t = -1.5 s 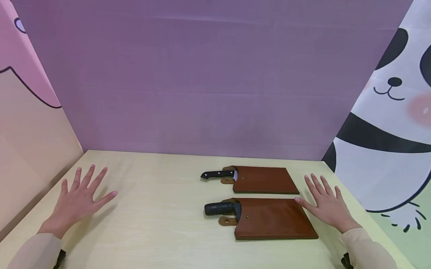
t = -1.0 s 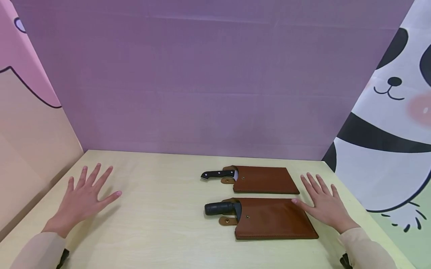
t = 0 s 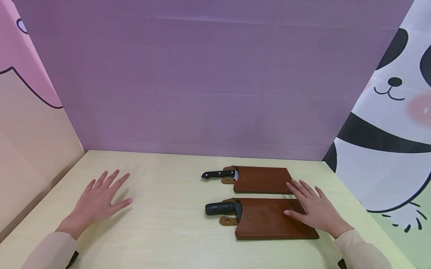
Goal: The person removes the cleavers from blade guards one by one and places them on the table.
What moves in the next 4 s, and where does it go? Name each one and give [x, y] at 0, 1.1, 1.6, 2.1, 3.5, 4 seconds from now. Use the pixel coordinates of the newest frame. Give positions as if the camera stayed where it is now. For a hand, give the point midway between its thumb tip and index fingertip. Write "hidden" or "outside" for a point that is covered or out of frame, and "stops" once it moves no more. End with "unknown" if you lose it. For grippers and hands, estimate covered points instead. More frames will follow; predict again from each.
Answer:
left hand: [143, 185] [158, 194] [168, 197] [179, 201] [208, 201] [222, 202]
right hand: [291, 195] [280, 207] [276, 210] [272, 213] [269, 215] unknown

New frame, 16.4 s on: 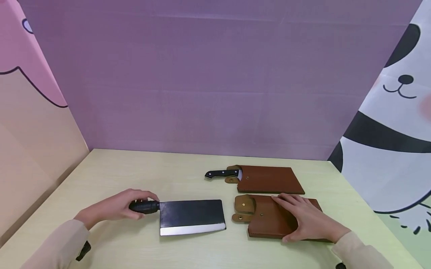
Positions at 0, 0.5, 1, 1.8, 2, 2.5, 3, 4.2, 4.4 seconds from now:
brown leather blade guard: [284, 217] [280, 218] [276, 219] stops
left hand: [162, 205] [157, 206] [155, 205] [156, 205] [156, 204] [156, 205] [156, 203] [193, 194] [200, 191]

